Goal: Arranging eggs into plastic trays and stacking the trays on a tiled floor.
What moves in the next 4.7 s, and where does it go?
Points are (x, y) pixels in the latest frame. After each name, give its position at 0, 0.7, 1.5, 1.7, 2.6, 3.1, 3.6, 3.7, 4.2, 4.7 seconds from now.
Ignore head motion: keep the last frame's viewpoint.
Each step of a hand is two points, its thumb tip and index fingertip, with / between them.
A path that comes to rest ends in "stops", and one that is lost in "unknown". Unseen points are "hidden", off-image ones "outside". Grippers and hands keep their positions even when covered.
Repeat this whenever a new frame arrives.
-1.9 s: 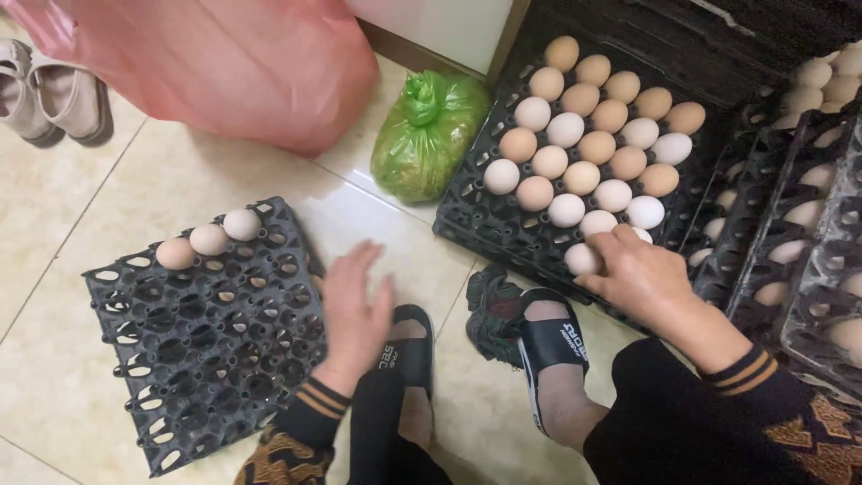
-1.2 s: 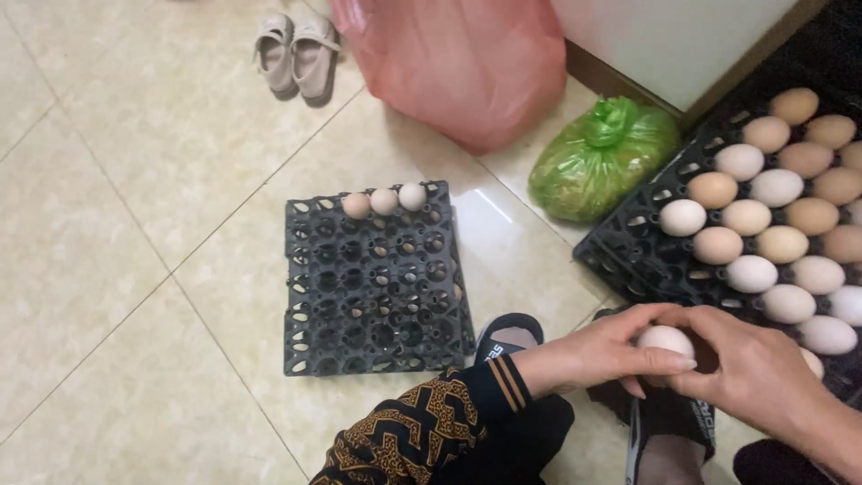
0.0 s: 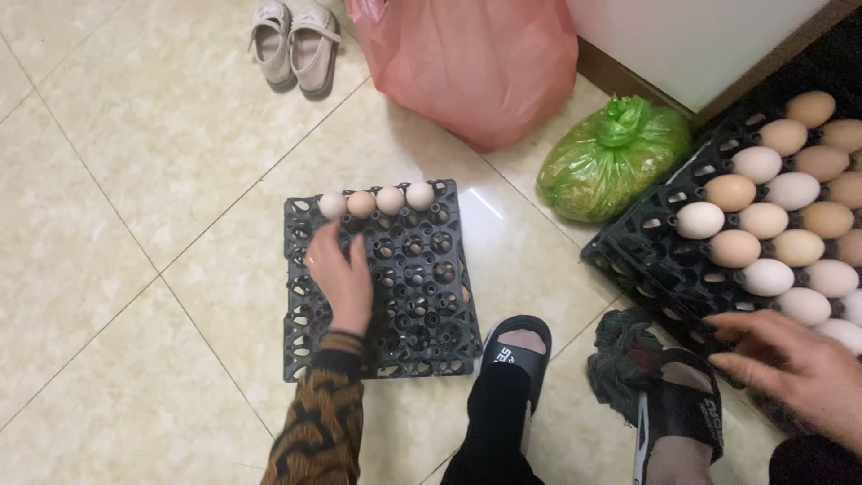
light tan egg: hidden (772, 365) (658, 369) (444, 257) (293, 211) (299, 207) stops
off-white egg: (842, 335) (842, 335) hidden hidden hidden (831, 339) (810, 345) (814, 344) (690, 361) (412, 221)
left hand: (361, 243)/(338, 223) (520, 326)/(528, 304) (642, 390)/(657, 345) (469, 271)/(448, 234) (334, 226)/(318, 197) (375, 226)/(353, 188) (562, 315)/(577, 274) (586, 332)/(612, 293) (673, 390)/(692, 334) (429, 232)/(407, 209)
right hand: (725, 366)/(717, 326) (763, 392)/(784, 352) (676, 394)/(672, 352) (688, 392)/(676, 345) (672, 398)/(656, 369) (805, 350)/(837, 314) (794, 362)/(824, 333) (797, 363)/(839, 335) (687, 388)/(688, 342) (694, 371)/(681, 332)

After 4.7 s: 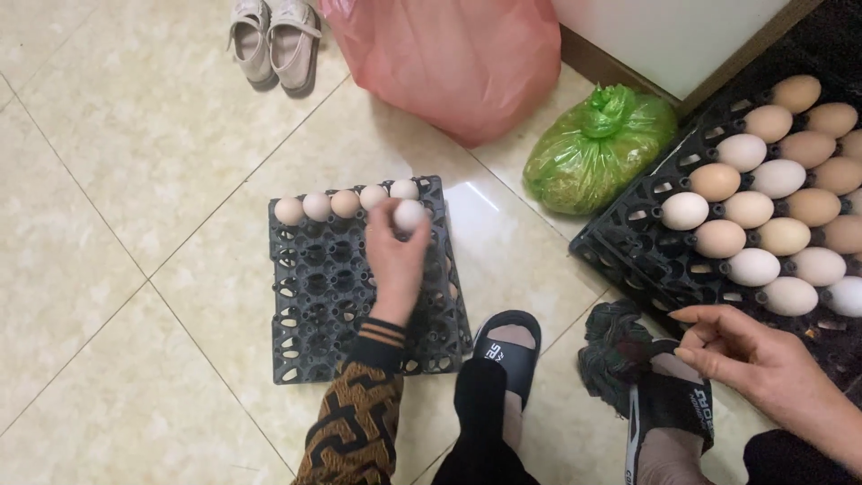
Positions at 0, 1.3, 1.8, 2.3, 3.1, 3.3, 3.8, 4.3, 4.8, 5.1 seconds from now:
pale cream egg: (789, 296) (780, 307) (663, 343) (369, 220) stops
pinkish white egg: (753, 267) (753, 267) (753, 267) (753, 267) (753, 267) (753, 267) (744, 272) (642, 330) (350, 219) (335, 212)
left hand: (426, 227)/(404, 204) (588, 330)/(604, 296) (640, 367)/(663, 318) (383, 227)/(358, 208) (404, 227)/(391, 217) (402, 226)/(382, 208) (538, 290)/(547, 261) (620, 363)/(642, 314) (373, 233)/(343, 206) (348, 217)/(325, 202)
right hand: (693, 359)/(679, 321) (754, 324)/(796, 302) (644, 366)/(650, 334) (658, 362)/(646, 334) (652, 362)/(647, 332) (705, 314)/(720, 277) (741, 291)/(778, 267) (635, 364)/(641, 322) (646, 354)/(634, 321) (643, 356)/(631, 326)

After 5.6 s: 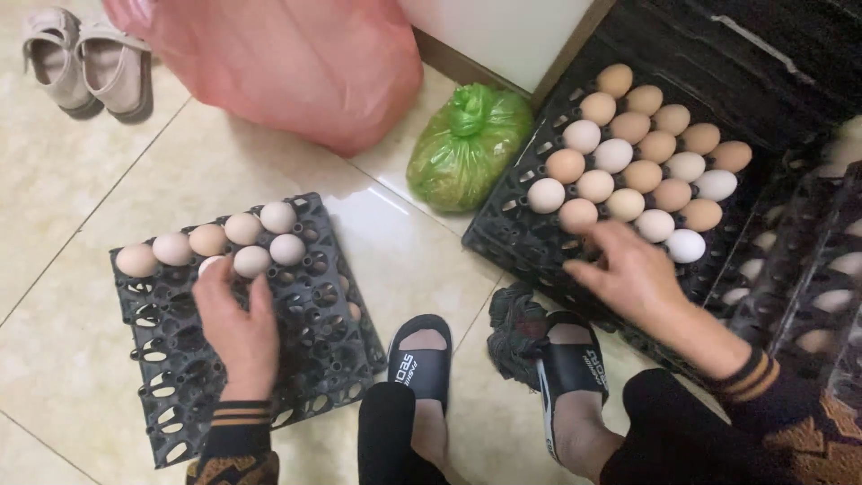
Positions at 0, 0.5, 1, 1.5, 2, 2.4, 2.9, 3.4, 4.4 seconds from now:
brown egg: (578, 216) (577, 219) (517, 320) (237, 294) (167, 281) stops
ivory egg: (545, 195) (545, 195) (545, 195) (545, 195) (545, 195) (545, 195) (550, 195) (478, 292) (133, 289)
left hand: (264, 277)/(231, 256) (430, 288)/(428, 260) (512, 353)/(514, 286) (265, 302)/(228, 281) (183, 281)/(146, 276) (244, 269)/(209, 249) (446, 285)/(440, 241) (485, 315)/(476, 268) (148, 290)/(119, 281)
right hand: (570, 272)/(577, 234) (576, 240)/(589, 203) (512, 343)/(514, 306) (539, 335)/(525, 311) (526, 334)/(518, 308) (558, 222)/(569, 186) (548, 214)/(568, 179) (493, 313)/(494, 265) (520, 317)/(510, 293)

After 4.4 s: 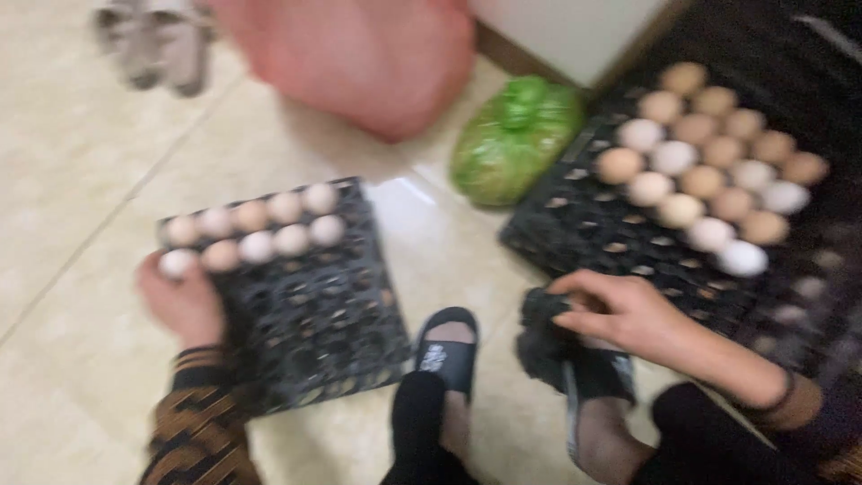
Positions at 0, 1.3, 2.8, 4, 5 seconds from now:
bright white egg: (741, 257) (721, 248) (186, 301) stops
pale pinkish egg: (710, 234) (710, 234) (710, 234) (709, 235) (350, 292)
left hand: (191, 264)/(164, 254) (485, 312)/(479, 265) (206, 299)/(171, 295) (459, 297)/(452, 254) (379, 304)/(341, 273)
right hand: (567, 323)/(557, 299) (707, 274)/(735, 236) (582, 346)/(567, 316) (689, 255)/(720, 228) (583, 335)/(563, 298)

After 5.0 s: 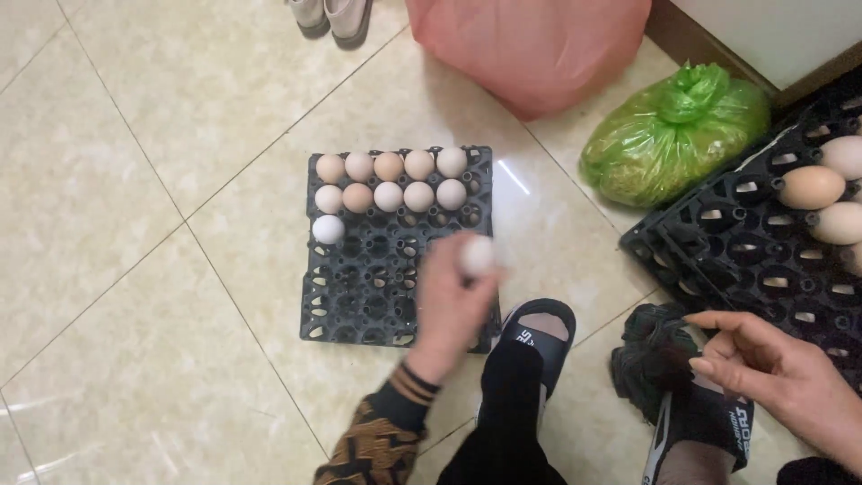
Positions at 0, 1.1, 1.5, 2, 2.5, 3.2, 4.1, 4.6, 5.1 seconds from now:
pale pinkish egg: (477, 256) (344, 214) stops
yellowish beige egg: (855, 259) (855, 259) outside outside (703, 322) (523, 260) (394, 212) (375, 214) (375, 214)
light peach egg: (839, 222) (839, 222) (839, 222) (839, 222) (839, 222) (839, 222) (839, 222) (821, 230) (694, 281)
left hand: (501, 274)/(471, 235) (409, 234)/(390, 202) (488, 255)/(479, 212) (574, 290)/(578, 249) (677, 351)/(703, 287) (536, 278)/(519, 242) (421, 222)/(400, 191) (538, 271)/(538, 233) (661, 325)/(680, 264)
right hand: (706, 373)/(691, 327) (779, 309)/(806, 268) (840, 292)/outside (854, 288)/outside (683, 355)/(708, 300) (680, 354)/(676, 318) (753, 299)/(775, 264) (810, 246)/(860, 228) (691, 313)/(707, 270)

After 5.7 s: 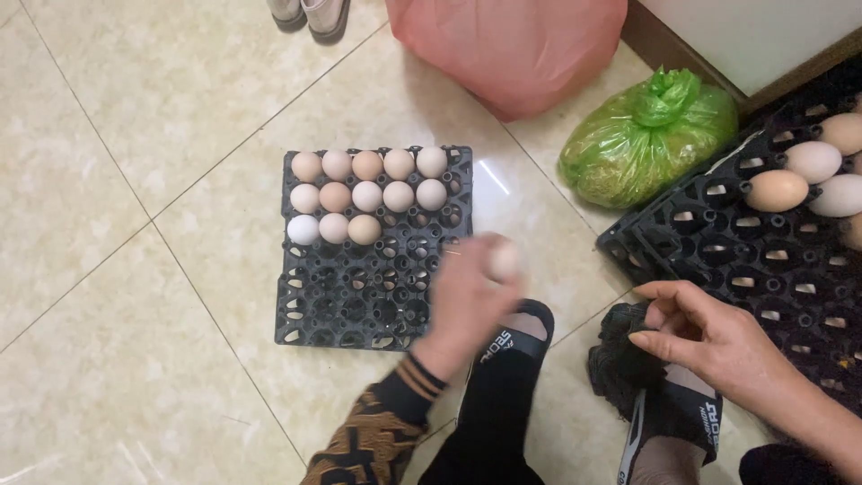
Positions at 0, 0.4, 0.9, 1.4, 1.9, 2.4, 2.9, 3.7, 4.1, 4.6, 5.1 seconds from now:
light peach egg: (502, 261) (398, 217) (400, 223) (392, 222) stops
orange-brown egg: (776, 190) (776, 190) (776, 190) (776, 190) (775, 193) (680, 260) (628, 308) (431, 223) (450, 215) (442, 217) (442, 217)
left hand: (511, 278)/(497, 240) (413, 226)/(391, 200) (414, 234)/(395, 204) (480, 262)/(474, 233) (551, 287)/(555, 259) (612, 301)/(604, 251) (610, 337)/(633, 282) (441, 236)/(426, 204) (468, 244)/(455, 214) (513, 268)/(514, 239) (536, 290)/(543, 265)
right hand: (641, 344)/(638, 301) (647, 348)/(641, 316) (652, 344)/(646, 315) (771, 224)/(803, 181) (762, 208)/(806, 190) (668, 292)/(695, 239) (619, 337)/(622, 286) (644, 316)/(640, 291) (748, 264)/(759, 234) (835, 216)/(861, 183) (782, 190)/(829, 150)

